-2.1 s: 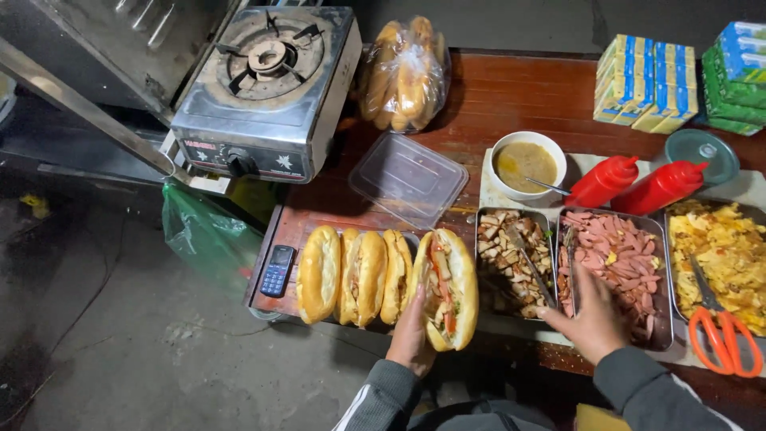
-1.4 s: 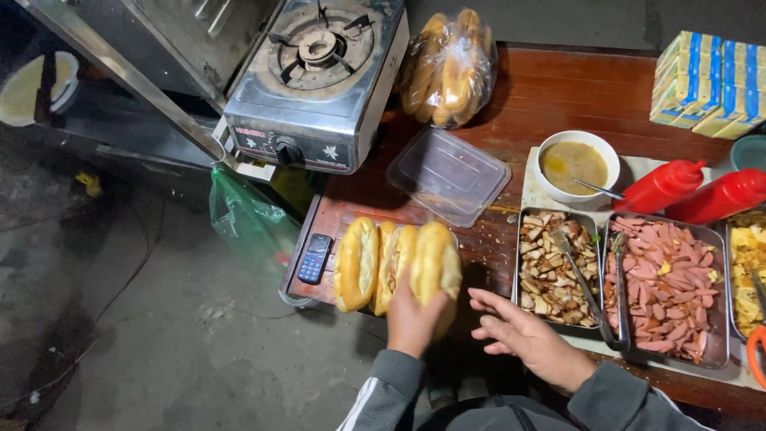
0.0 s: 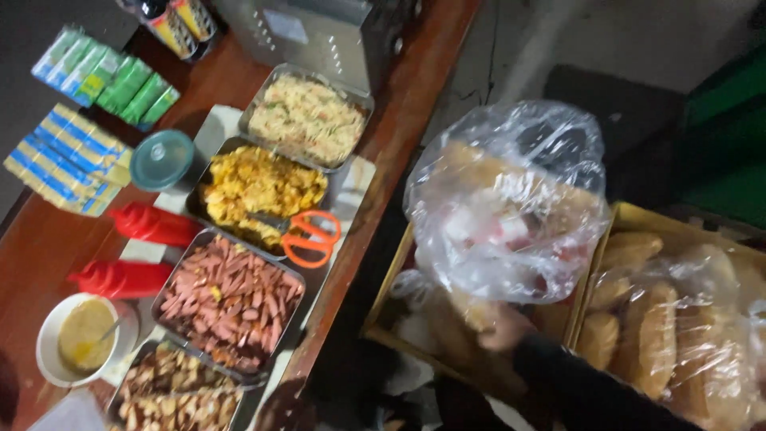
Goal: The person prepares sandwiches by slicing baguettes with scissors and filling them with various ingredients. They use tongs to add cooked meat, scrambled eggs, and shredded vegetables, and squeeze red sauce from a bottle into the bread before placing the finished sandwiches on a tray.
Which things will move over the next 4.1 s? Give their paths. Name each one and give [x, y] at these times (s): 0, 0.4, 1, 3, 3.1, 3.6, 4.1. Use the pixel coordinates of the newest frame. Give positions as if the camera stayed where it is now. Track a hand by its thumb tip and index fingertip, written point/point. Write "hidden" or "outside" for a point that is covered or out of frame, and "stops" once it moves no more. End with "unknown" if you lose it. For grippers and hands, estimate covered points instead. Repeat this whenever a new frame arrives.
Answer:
baguette roll: [461, 318] [496, 340] [440, 331] [457, 302] [456, 306] [454, 323] hidden
small clear plastic bag: [449, 314] [480, 312] [431, 324] [475, 335] [491, 342] [473, 314] [525, 332]
left hand: [310, 409]/[302, 381] [440, 347]/[398, 277] [372, 331]/[355, 328] [461, 289]/[465, 276] [444, 278]/[462, 256] [371, 271]/[383, 252] [394, 309]/[402, 260]
right hand: [484, 337]/[469, 309] [522, 366]/[502, 319] [494, 246]/[505, 227] [483, 297]/[469, 231] [504, 301]/[474, 229] [561, 215]/[550, 199] [531, 251]/[527, 247]

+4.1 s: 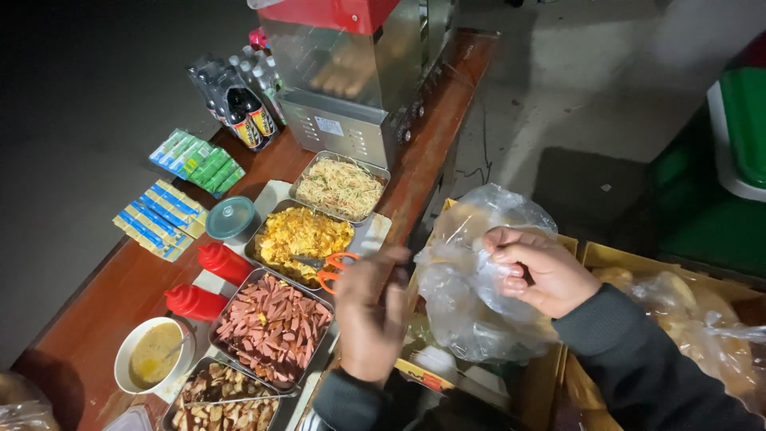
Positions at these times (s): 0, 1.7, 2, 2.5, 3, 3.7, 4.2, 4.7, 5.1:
baguette roll: hidden [472, 343] [475, 350] [466, 334] [466, 334] [489, 290] [291, 388] outside [187, 348]
small clear plastic bag: [481, 299] [476, 318] [480, 318] [447, 332] [449, 335] [454, 319] [387, 332] stops
orange-handled scissors: [329, 268] [329, 268] [329, 268] [329, 268] [329, 268] [329, 268] [326, 273] [352, 281] [339, 364]
left hand: [396, 286]/[401, 253] [370, 304]/[383, 299] [393, 280]/[402, 288] [314, 279]/[312, 271] [420, 333]/[412, 305] [421, 287]/[418, 275] [310, 351]/[310, 328] outside/[212, 392] [134, 374]/[182, 319]
right hand: [492, 259]/[487, 254] [605, 282]/[618, 291] [621, 266]/[611, 264] [448, 296]/[439, 299] [471, 328]/[475, 313] [491, 265]/[488, 247] [354, 275]/[348, 259] [348, 289]/[345, 267] [355, 358]/[334, 374]

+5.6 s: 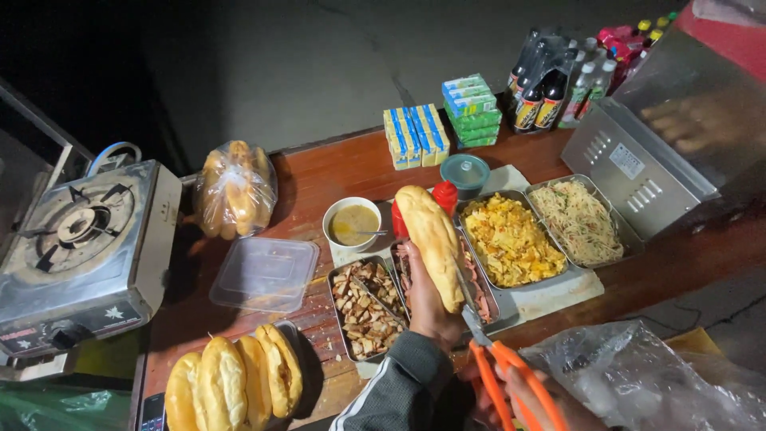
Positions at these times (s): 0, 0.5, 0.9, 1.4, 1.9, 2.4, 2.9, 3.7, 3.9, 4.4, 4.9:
baguette roll: [431, 247] [437, 268] [437, 302] [398, 336] [398, 338] [379, 314] [397, 297] [385, 309] [382, 262] [367, 294] [332, 297]
orange-handled scissors: [488, 351] [486, 336] [485, 339] [438, 349] [442, 338] [514, 266] [529, 275] stops
left hand: [405, 246]/[450, 235] [413, 265]/[432, 250] [424, 303]/[423, 273] [382, 296]/[383, 265] [400, 309]/[394, 279] [373, 275]/[376, 271] [383, 280]/[373, 252] [345, 272]/[341, 253] [392, 298]/[368, 262] [341, 284]/[362, 278] [296, 291]/[323, 282]
right hand: [510, 363]/[470, 368] [490, 341]/[467, 376] [495, 342]/[466, 376] [446, 357]/[424, 384] [449, 328]/[430, 345] [517, 286]/[525, 263] [406, 297]/[389, 265] [408, 302]/[388, 274] [385, 292]/[381, 246] [376, 323]/[369, 257] [389, 254]/[395, 249]

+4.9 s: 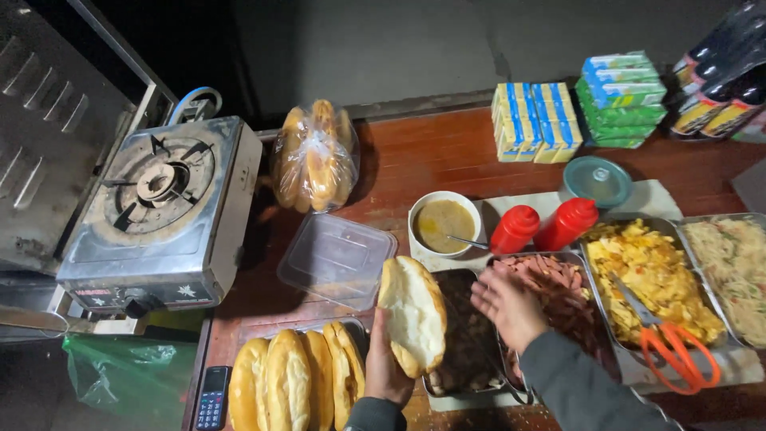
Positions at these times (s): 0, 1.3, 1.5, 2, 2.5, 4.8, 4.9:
baguette roll: [413, 315] [406, 263] [415, 276] [410, 290] [382, 350] [458, 322] [460, 324]
metal spoon: [468, 242] [453, 266] [441, 248] [448, 222] [469, 244] stops
metal tongs: [493, 347] [493, 347] [493, 347] [493, 347] [490, 328] [685, 321] [681, 323]
left hand: [380, 310]/[407, 298] [372, 265]/[401, 251] [379, 277]/[412, 262] [379, 291]/[406, 278] [352, 351]/[379, 335] [435, 316]/[435, 310] [437, 317]/[442, 310]
right hand: [487, 275]/[491, 266] [490, 261]/[472, 264] [471, 248]/[456, 251] [480, 229]/[469, 227] [480, 380]/[495, 325] [701, 363]/[713, 336] [697, 360]/[699, 330]

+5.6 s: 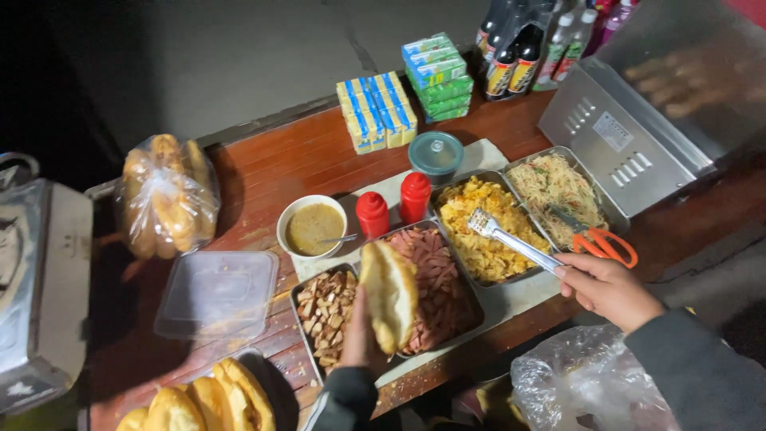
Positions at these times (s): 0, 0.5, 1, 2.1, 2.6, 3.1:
baguette roll: [389, 296] [391, 294] [352, 311] [335, 317] [347, 295] [329, 318]
metal tongs: [517, 244] [439, 265] [523, 255] [505, 242] [417, 326] [369, 347]
left hand: [358, 283]/[375, 284] [361, 288]/[399, 271] [337, 311]/[343, 290] [308, 316]/[326, 304] [320, 299]/[343, 280] [304, 323]/[318, 302]
right hand: [562, 272]/[552, 253] [482, 293]/[473, 269] [545, 273]/[543, 255] [530, 256]/[527, 245] [467, 341]/[451, 319] [420, 354]/[409, 328]

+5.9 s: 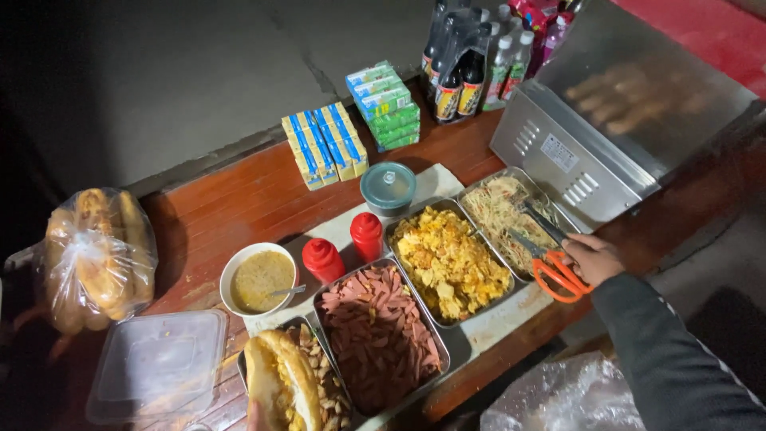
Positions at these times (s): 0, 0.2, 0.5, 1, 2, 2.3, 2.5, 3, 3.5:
baguette roll: hidden hidden [305, 380] [302, 358] [220, 408] [244, 410] [239, 417] outside outside
metal tongs: [547, 226] [549, 225] [560, 235] [417, 331] outside outside [357, 355] stops
right hand: [568, 245]/[566, 236] [572, 245]/[572, 235] [578, 252]/[579, 242] [494, 367]/[476, 327] outside/[351, 424] outside/[349, 402] [399, 390]/[400, 343] [344, 302]/[322, 264] [372, 254]/[354, 216]

